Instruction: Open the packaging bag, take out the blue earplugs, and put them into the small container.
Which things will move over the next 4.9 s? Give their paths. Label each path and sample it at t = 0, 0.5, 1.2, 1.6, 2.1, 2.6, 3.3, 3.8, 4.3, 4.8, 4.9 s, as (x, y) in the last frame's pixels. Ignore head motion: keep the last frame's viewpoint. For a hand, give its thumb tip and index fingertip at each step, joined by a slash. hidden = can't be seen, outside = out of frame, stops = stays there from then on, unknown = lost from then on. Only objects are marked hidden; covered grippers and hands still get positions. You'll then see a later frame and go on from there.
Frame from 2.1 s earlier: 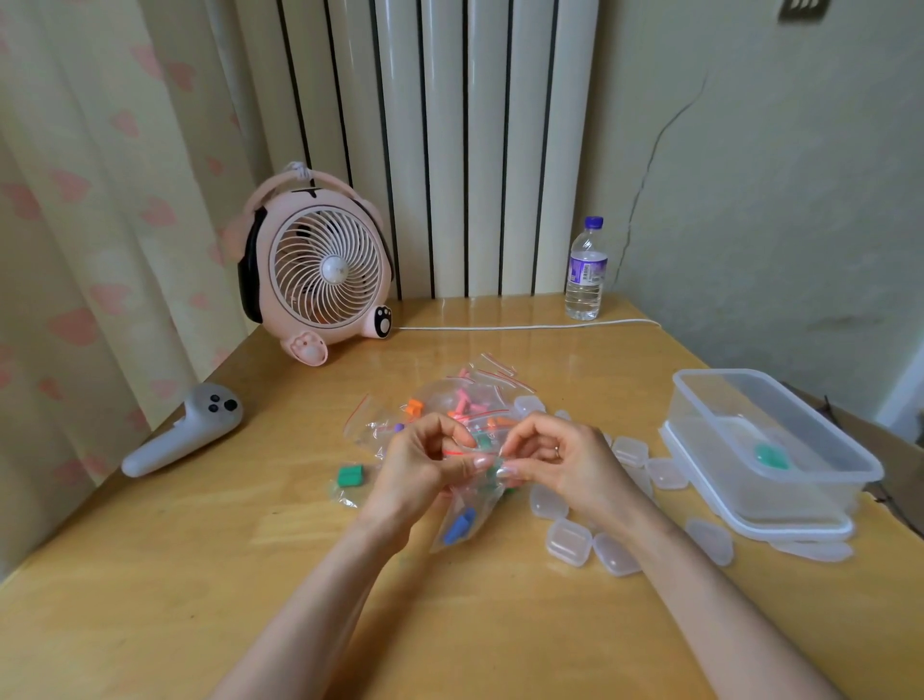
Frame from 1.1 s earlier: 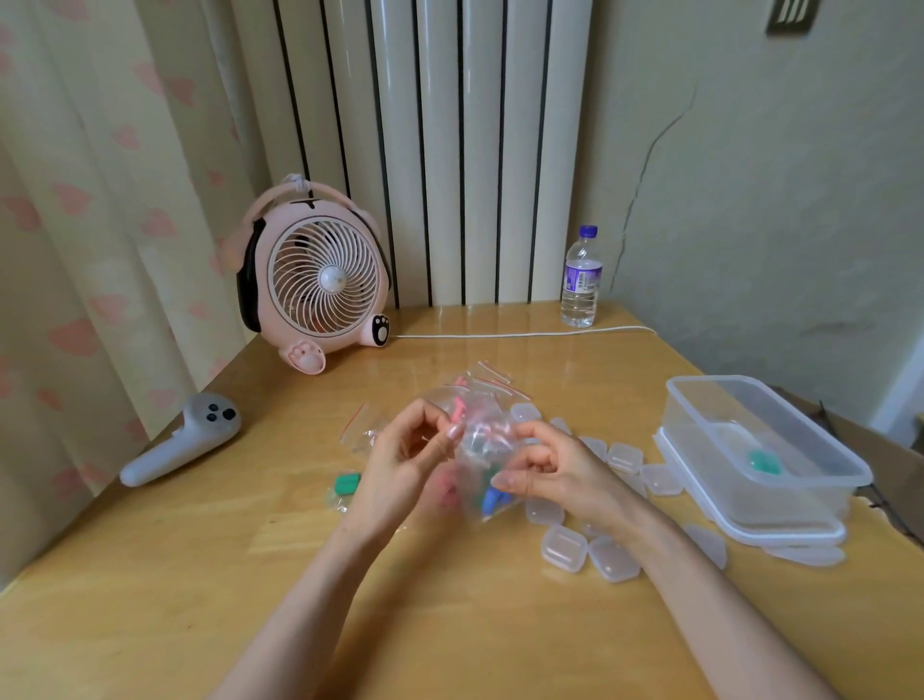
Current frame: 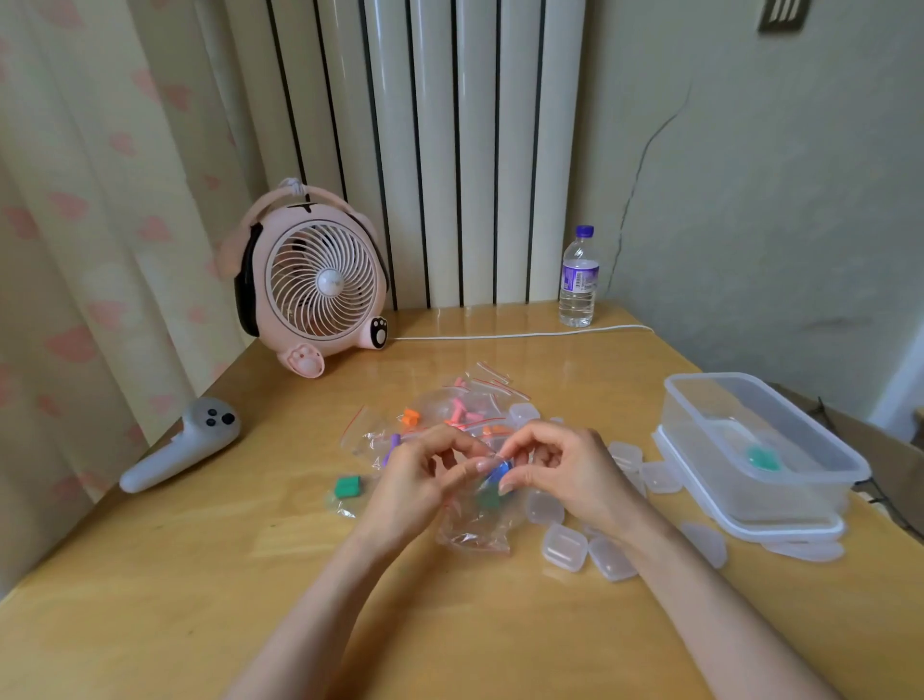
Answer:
clear zip bag for blue earplugs: (478, 512) (482, 490) (486, 473) (437, 433) hidden hidden hidden hidden hidden hidden hidden
blue foam earplug: (492, 478) (487, 486) (472, 536) (472, 536) (472, 536) (472, 536) (517, 594) (500, 484) (505, 460) (497, 465) (496, 471)
blue foam earplug: (502, 469) (504, 483) (517, 605) (517, 605) (517, 605) (517, 605) (511, 610) (487, 492) (492, 467) (502, 485) (502, 485)
small clear plastic case: (544, 507) (544, 507) (544, 507) (543, 506) (523, 476) (454, 436) (438, 424) (453, 444) (482, 464) (493, 473) (493, 473)
left hand: (491, 463)/(488, 466) (479, 449)/(468, 457) (479, 474)/(479, 480) (429, 453)/(401, 430) (516, 507)/(494, 468) (473, 452)/(457, 424) (455, 442)/(435, 420) (471, 465)/(446, 439) (489, 471)/(473, 442) (493, 485)/(486, 447) (496, 486)/(487, 448)
right hand: (493, 489)/(500, 465) (515, 456)/(523, 459) (524, 438)/(523, 439) (519, 524)/(515, 496) (507, 470)/(512, 448) (481, 499)/(487, 475) (519, 616)/(504, 596) (494, 507)/(498, 486) (499, 475)/(500, 464) (494, 470)/(493, 458) (496, 462)/(495, 448)

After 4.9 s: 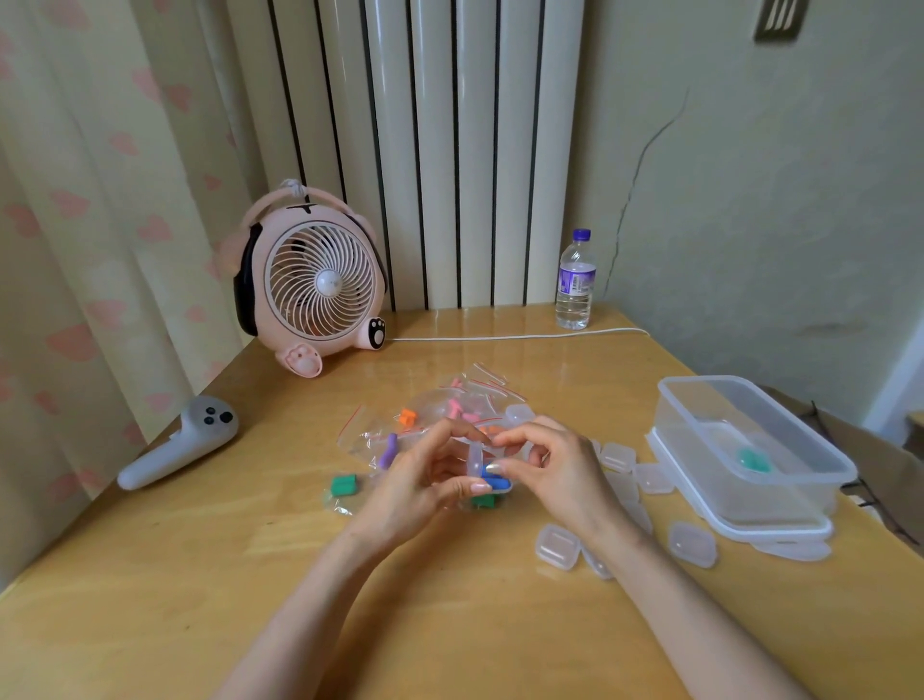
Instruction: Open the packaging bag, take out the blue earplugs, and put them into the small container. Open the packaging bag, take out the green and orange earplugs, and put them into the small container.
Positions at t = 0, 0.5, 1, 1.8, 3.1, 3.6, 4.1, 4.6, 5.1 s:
clear zip bag for blue earplugs: hidden hidden hidden (487, 441) outside hidden hidden hidden hidden
blue foam earplug: (491, 471) (493, 461) (680, 404) hidden hidden hidden hidden hidden hidden
blue foam earplug: (497, 483) (503, 474) (685, 413) hidden hidden hidden hidden hidden hidden
small clear plastic case: (488, 472) (497, 462) (682, 399) (702, 462) stops
left hand: (491, 485)/(482, 447) (495, 467)/(480, 427) (484, 464)/(477, 443) (459, 443)/(454, 447) outside outside (903, 588)/(895, 578) (542, 484)/(537, 472) (428, 470)/(417, 462)
right hand: (492, 462)/(490, 448) (499, 461)/(505, 433) (681, 389)/(690, 391) (529, 459)/(511, 415) outside outside outside (596, 462)/(584, 460) (495, 449)/(490, 416)

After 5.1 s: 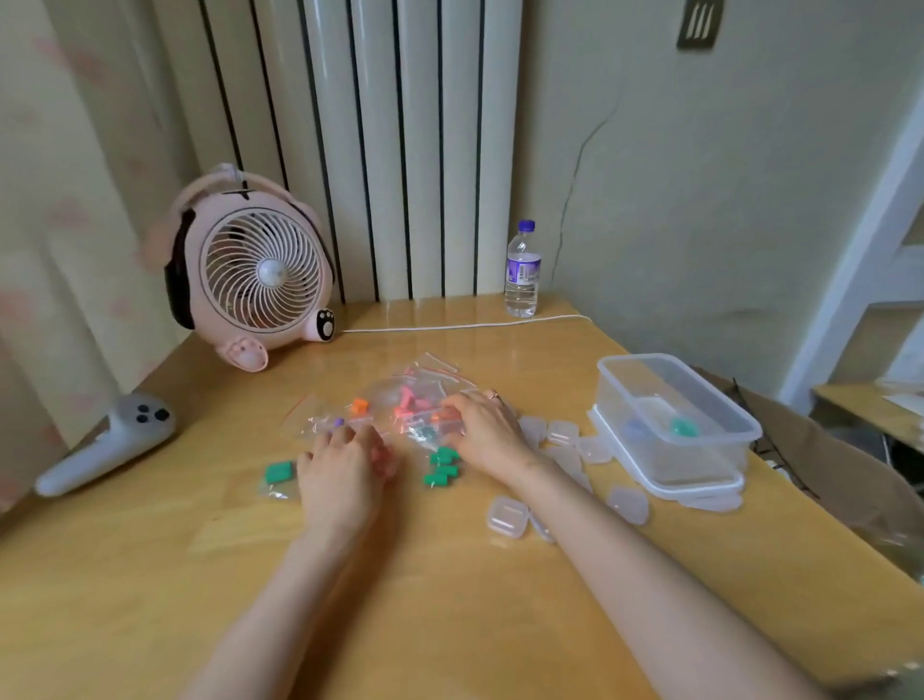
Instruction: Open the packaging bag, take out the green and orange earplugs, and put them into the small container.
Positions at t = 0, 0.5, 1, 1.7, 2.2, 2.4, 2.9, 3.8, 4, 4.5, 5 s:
clear zip bag for green earplugs: (446, 445) (434, 447) (430, 457) (422, 433) (435, 465) (434, 468) (438, 474) (425, 491) (442, 490) (432, 476) (423, 461)
green foam earplug: (439, 459) (432, 463) (418, 494) (426, 469) (428, 497) (427, 496) (432, 509) (417, 524) (439, 524) (436, 515) (438, 490)
green foam earplug: (449, 453) (437, 453) (427, 488) (433, 465) (436, 488) (434, 487) (442, 497) (428, 514) (443, 508) (442, 499) (441, 474)
left hand: (381, 456)/(370, 449) (427, 426)/(404, 433) (420, 438)/(405, 421) (377, 413)/(366, 403) (434, 427)/(442, 431) (432, 432)/(427, 447) (436, 442)/(418, 428) (447, 443)/(426, 438) (435, 448)/(420, 448) (406, 426)/(398, 435) (383, 429)/(377, 443)
right hand: (447, 432)/(442, 400) (446, 431)/(451, 419) (448, 421)/(445, 390) (477, 406)/(464, 386) (449, 430)/(438, 412) (442, 441)/(437, 419) (445, 442)/(445, 424) (439, 462)/(434, 454) (441, 465)/(428, 451) (449, 455)/(448, 429) (480, 454)/(458, 451)

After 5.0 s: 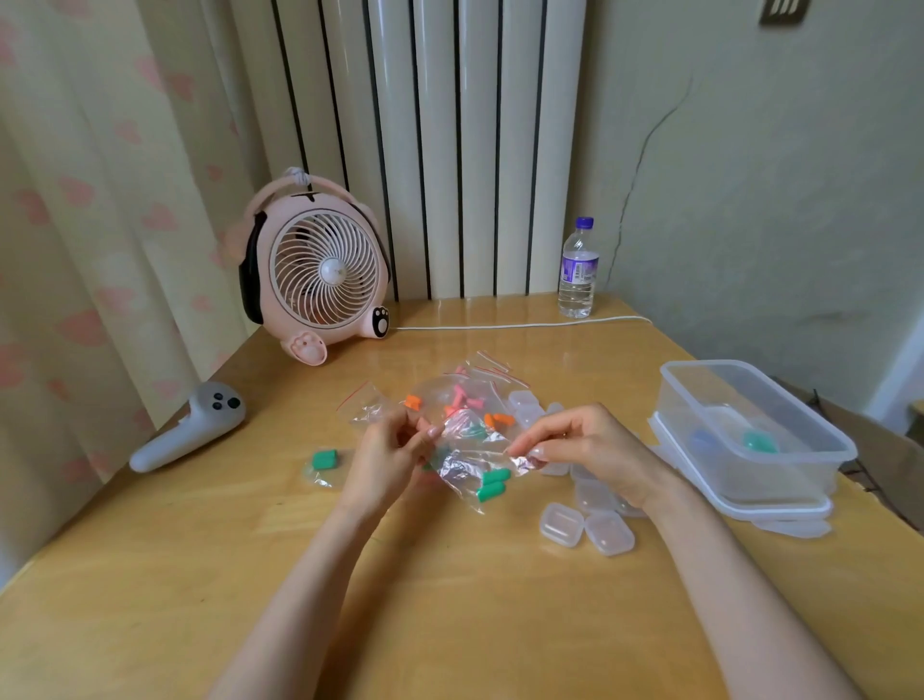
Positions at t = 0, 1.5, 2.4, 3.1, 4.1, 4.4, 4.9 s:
clear zip bag for green earplugs: (475, 462) (508, 418) hidden (474, 457) stops
green foam earplug: (491, 492) (476, 520) (476, 520) (476, 520) (514, 474) (514, 441) (520, 426)
green foam earplug: (497, 476) (519, 553) (519, 553) (519, 553) (504, 476) (508, 445) (510, 423)
small clear plastic case: (553, 463) (553, 463) (502, 442) (447, 426) (456, 428) (478, 439) (477, 451)
left hand: (436, 427)/(430, 440) (465, 448)/(454, 424) (515, 473)/(492, 429) (473, 437)/(440, 428) (475, 451)/(449, 417) (495, 464)/(480, 423) (499, 470)/(479, 428)
right hand: (535, 458)/(512, 454) (554, 436)/(542, 399) (503, 458)/(491, 412) (462, 497)/(481, 477) (499, 489)/(507, 476) (501, 457)/(494, 441) (504, 438)/(495, 416)

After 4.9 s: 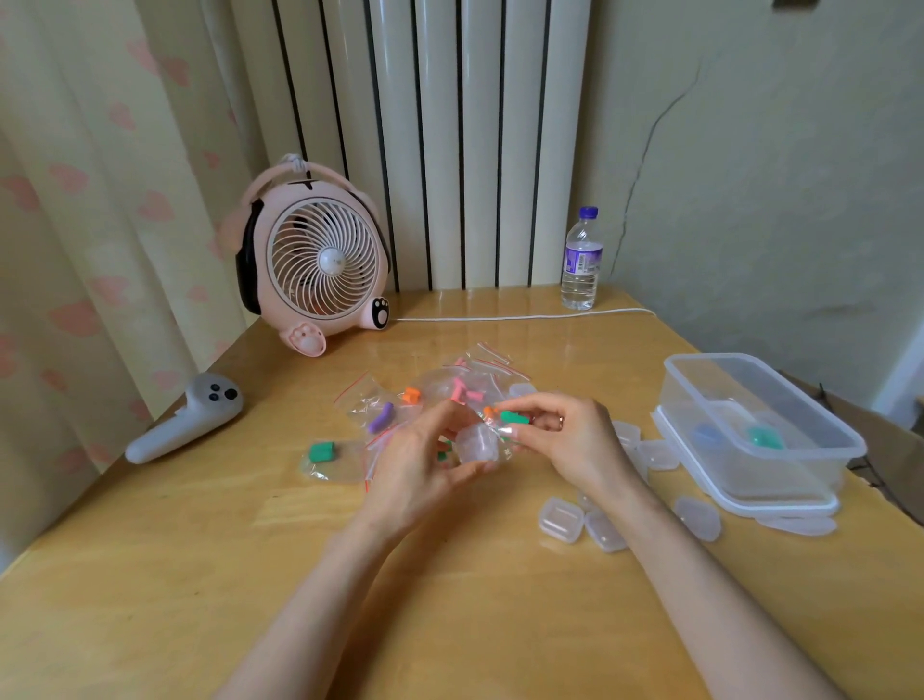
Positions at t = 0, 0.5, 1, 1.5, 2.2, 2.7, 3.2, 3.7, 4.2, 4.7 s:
clear zip bag for green earplugs: (473, 451) (473, 451) (473, 451) (473, 451) (473, 451) (473, 451) (473, 451) (465, 453) (667, 426) outside
green foam earplug: (520, 420) (499, 440) (496, 431) (497, 434) (490, 441) (488, 440) (510, 434) (616, 383) hidden hidden
green foam earplug: (510, 417) (492, 446) (495, 448) (495, 450) (491, 450) (484, 449) (509, 443) (616, 390) hidden hidden
small clear plastic case: (476, 445) (484, 440) (488, 437) (489, 438) (483, 436) (484, 441) (508, 429) (611, 375) (671, 390) (730, 404)
left hand: (498, 464)/(478, 421) (508, 463)/(473, 424) (501, 461)/(471, 421) (497, 458)/(475, 419) (500, 459)/(481, 421) (504, 468)/(489, 423) (461, 430)/(449, 418) (465, 465)/(464, 467) (616, 420)/(621, 414) (859, 517)/(860, 489)
right hand: (504, 431)/(495, 410) (494, 453)/(491, 438) (505, 425)/(500, 419) (509, 430)/(498, 424) (491, 454)/(491, 453) (501, 416)/(499, 417) (513, 431)/(512, 396) (617, 369)/(616, 361) (695, 380)/(679, 350) (912, 526)/(895, 502)

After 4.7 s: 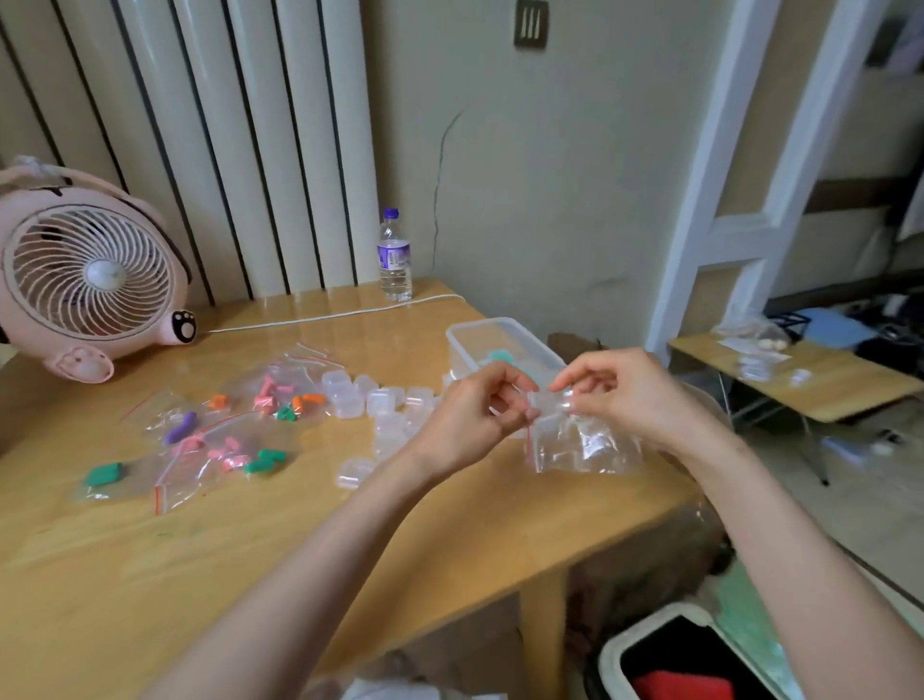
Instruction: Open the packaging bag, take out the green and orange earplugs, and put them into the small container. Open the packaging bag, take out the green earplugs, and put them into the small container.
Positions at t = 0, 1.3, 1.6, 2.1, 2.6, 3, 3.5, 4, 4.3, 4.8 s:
clear zip bag with green earplugs: (260, 460) (260, 460) (260, 460) (262, 434) (265, 405) (292, 402) (297, 448) (295, 458) (269, 476) (269, 472)
left hand: (535, 409)/(534, 391) (622, 454)/(623, 444) (537, 435)/(538, 425) (303, 439)/(300, 419) (241, 392)/(252, 416) (222, 385)/(207, 368) (281, 421)/(277, 425) (276, 423)/(271, 435) (280, 431)/(231, 444) (277, 436)/(253, 422)
right hand: (566, 408)/(550, 394) (736, 480)/(724, 465) (612, 386)/(599, 380) (353, 435)/(345, 432) (296, 439)/(273, 394) (304, 408)/(309, 404) (286, 419)/(276, 409) (289, 428)/(287, 407) (282, 440)/(269, 415) (282, 439)/(285, 428)

